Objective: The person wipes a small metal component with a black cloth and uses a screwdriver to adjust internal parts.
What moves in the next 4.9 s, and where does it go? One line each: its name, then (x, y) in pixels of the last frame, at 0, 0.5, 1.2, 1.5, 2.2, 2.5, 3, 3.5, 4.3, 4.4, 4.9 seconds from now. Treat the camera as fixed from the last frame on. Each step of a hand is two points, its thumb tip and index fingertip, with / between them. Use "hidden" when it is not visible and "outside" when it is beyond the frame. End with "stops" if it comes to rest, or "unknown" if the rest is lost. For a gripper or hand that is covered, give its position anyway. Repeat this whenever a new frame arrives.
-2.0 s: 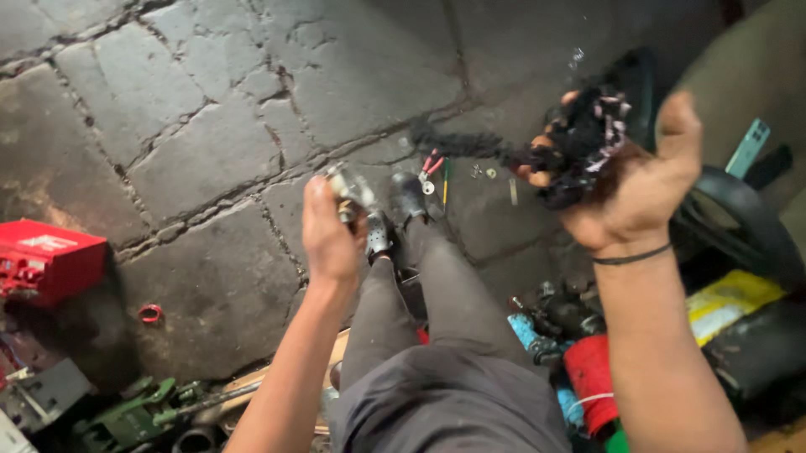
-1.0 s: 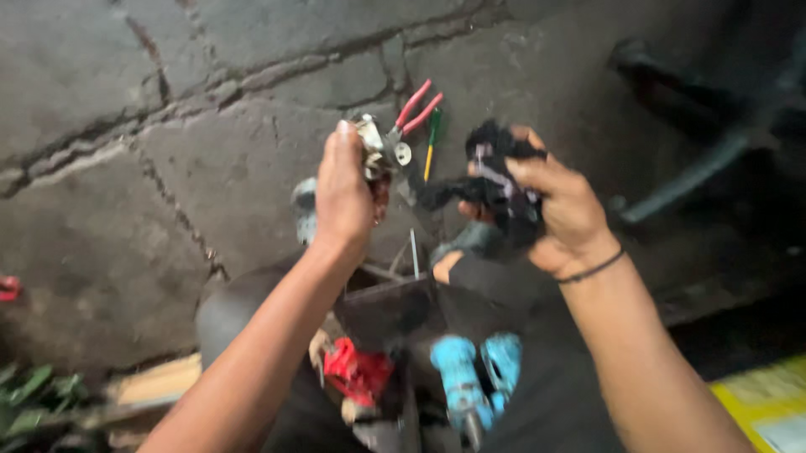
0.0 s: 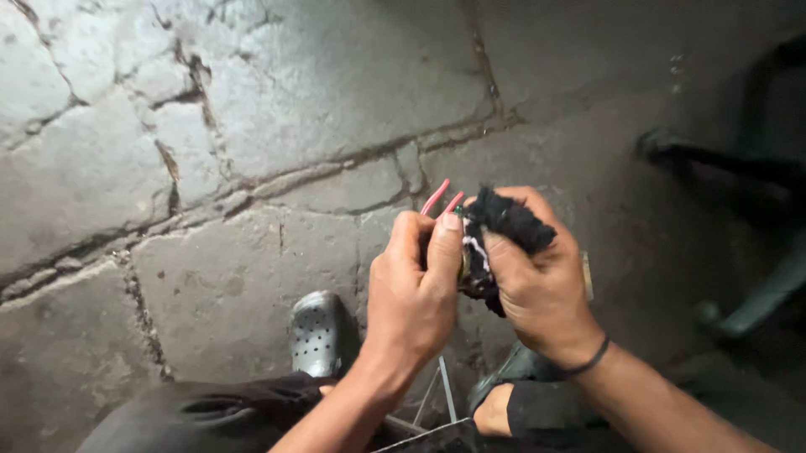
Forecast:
small round metal component: (458, 255) (460, 278) (448, 272) (430, 263) (441, 279) (434, 264) (449, 264) (448, 257) (447, 255) (442, 248) (423, 220)
black cloth rag: (501, 239) (599, 255) (521, 244) (502, 254) (498, 266) (507, 259) (509, 244) (515, 271) (502, 264) (510, 258) (639, 243)
left hand: (451, 212)/(446, 232) (436, 228)/(458, 255) (462, 234)/(456, 251) (437, 220)/(436, 238) (448, 230)/(446, 245) (462, 234)/(440, 242) (456, 224)/(447, 238) (423, 211)/(429, 226) (444, 210)/(442, 227) (458, 218)/(446, 230) (388, 179)/(416, 195)
right hand: (483, 232)/(480, 209) (654, 197)/(581, 189) (490, 234)/(485, 224) (479, 270)/(471, 232) (473, 247)/(467, 230) (477, 265)/(489, 212) (495, 228)/(476, 219) (494, 285)/(505, 219) (479, 261)/(483, 240) (486, 257)/(496, 233) (750, 194)/(670, 184)

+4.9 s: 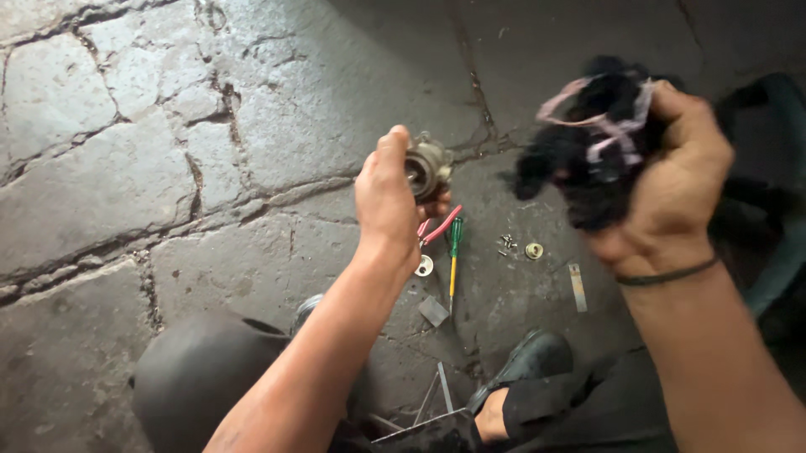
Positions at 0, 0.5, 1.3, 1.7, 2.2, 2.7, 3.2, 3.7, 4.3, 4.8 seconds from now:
small round metal component: (426, 169) (424, 179) (421, 168) (411, 184) (396, 187) (402, 185) (424, 198) (419, 190) (413, 181) (411, 184)
black cloth rag: (594, 141) (454, 186) (583, 98) (441, 168) (484, 138) (630, 73) (521, 90) (429, 181) (454, 131) (428, 162)
left hand: (397, 129)/(420, 150) (427, 140)/(455, 155) (396, 125)/(446, 167) (389, 141)/(411, 160) (372, 151)/(415, 170) (377, 145)/(432, 163) (385, 140)/(440, 184) (372, 139)/(441, 185) (371, 137)/(420, 153) (381, 137)/(438, 182)
right hand: (664, 84)/(608, 86) (440, 208)/(444, 138) (665, 47)/(564, 42) (435, 160)/(415, 160) (470, 149)/(466, 164) (658, 49)/(607, 65) (504, 105)/(503, 88) (420, 202)/(414, 172) (472, 112)/(437, 107) (414, 171)/(424, 144)

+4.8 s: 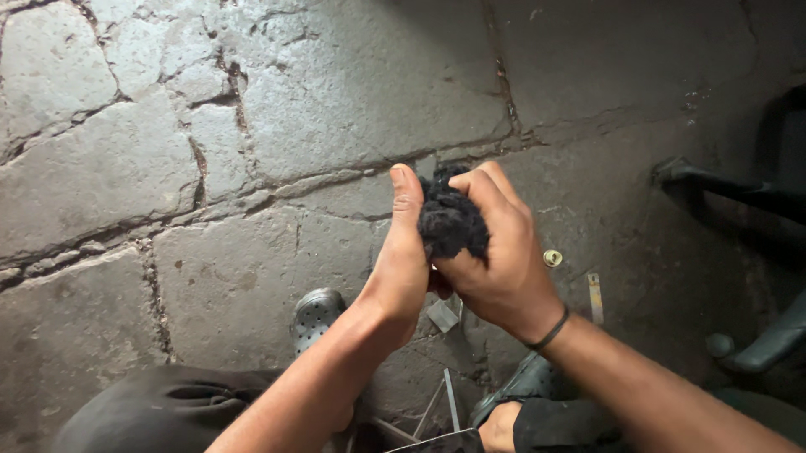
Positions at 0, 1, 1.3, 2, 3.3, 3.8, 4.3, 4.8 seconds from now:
small round metal component: (427, 232) (422, 239) (437, 236) (441, 244) (415, 222) (426, 221) (414, 208) (400, 199)
black cloth rag: (451, 219) (454, 227) (485, 205) (471, 195) (536, 200) (499, 240) (495, 221) (493, 200)
left hand: (396, 177)/(460, 229) (385, 171)/(451, 215) (391, 178)/(449, 205) (421, 197)/(457, 201) (387, 180)/(416, 183) (384, 185)/(412, 183) (383, 179)/(406, 171) (377, 169)/(391, 168)
right hand: (432, 231)/(448, 194) (420, 232)/(425, 206) (467, 181)/(433, 197) (468, 183)/(452, 171) (542, 171)/(496, 158) (476, 220)/(469, 205) (490, 215)/(484, 185) (473, 190)/(484, 193)

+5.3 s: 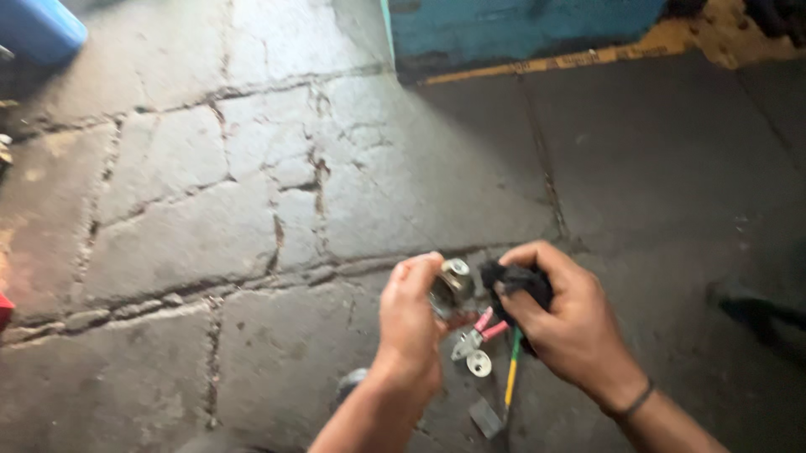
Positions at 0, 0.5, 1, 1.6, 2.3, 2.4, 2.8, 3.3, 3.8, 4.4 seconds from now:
small round metal component: (451, 287) (463, 285) (469, 275) (463, 277) (465, 275) (464, 276) (459, 276) (454, 267) (464, 270) (461, 267)
black cloth rag: (518, 296) (535, 302) (532, 300) (522, 299) (522, 308) (519, 307) (516, 305) (496, 312) (556, 325) (513, 307)
left hand: (434, 258)/(440, 258) (444, 255)/(450, 253) (453, 255)/(460, 240) (475, 268)/(468, 250) (479, 269)/(473, 259) (478, 268)/(472, 258) (479, 273)/(469, 261) (467, 260)/(456, 246) (449, 259)/(459, 240) (461, 274)/(476, 234)
right hand: (508, 287)/(506, 271) (527, 264)/(518, 283) (544, 284)/(527, 271) (502, 291)/(506, 275) (499, 282)/(510, 270) (501, 285)/(507, 276) (496, 284)/(506, 270) (480, 306)/(488, 274) (570, 277)/(542, 261) (528, 319)/(515, 256)

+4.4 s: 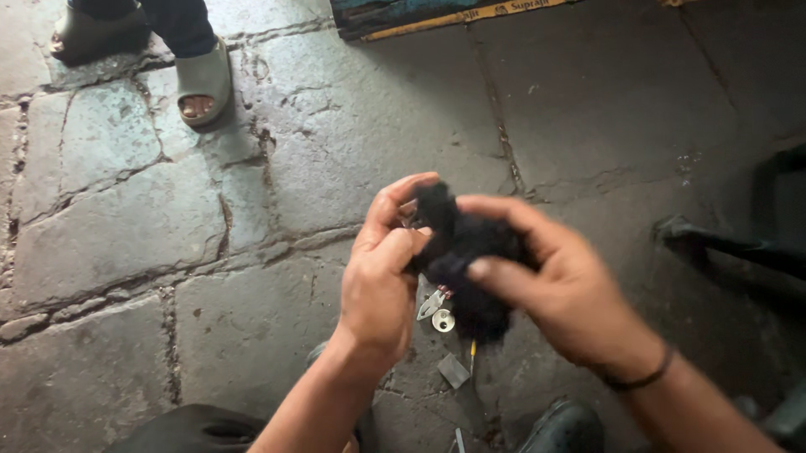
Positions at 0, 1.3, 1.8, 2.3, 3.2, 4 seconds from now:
small round metal component: (413, 221) (443, 243) (414, 238) (419, 258) hidden (425, 267)
black cloth rag: (469, 258) (465, 274) (445, 260) (443, 218) (424, 252) (465, 213)
left hand: (413, 229)/(428, 184) (435, 248)/(452, 192) (373, 188)/(443, 204) (365, 195)/(424, 212) (369, 189)/(415, 221) (371, 180)/(431, 218)
right hand: (484, 270)/(469, 204) (437, 287)/(439, 238) (449, 282)/(454, 212) (482, 243)/(467, 190) (439, 304)/(423, 249) (503, 242)/(478, 203)

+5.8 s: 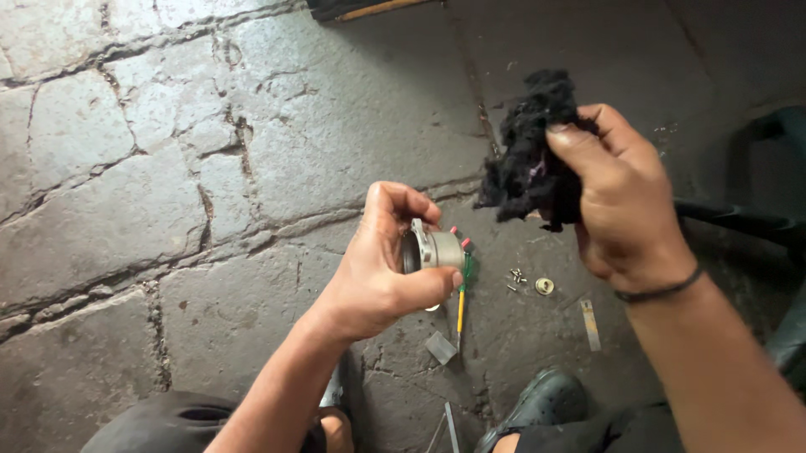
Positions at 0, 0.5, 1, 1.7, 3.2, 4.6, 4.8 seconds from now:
small round metal component: (432, 252) (439, 269) hidden hidden (418, 226) hidden hidden
black cloth rag: (535, 154) (444, 222) (452, 255) (458, 259) (451, 244) (444, 234) (442, 237)
left hand: (451, 273)/(427, 203) (460, 291)/(417, 163) (451, 297)/(432, 148) (453, 297)/(440, 160) (423, 264)/(418, 150) (438, 243)/(406, 140) (433, 248)/(400, 141)
right hand: (551, 134)/(543, 128) (431, 217)/(442, 204) (452, 268)/(430, 228) (464, 263)/(427, 242) (435, 258)/(414, 255) (429, 237)/(412, 238) (426, 251)/(411, 242)

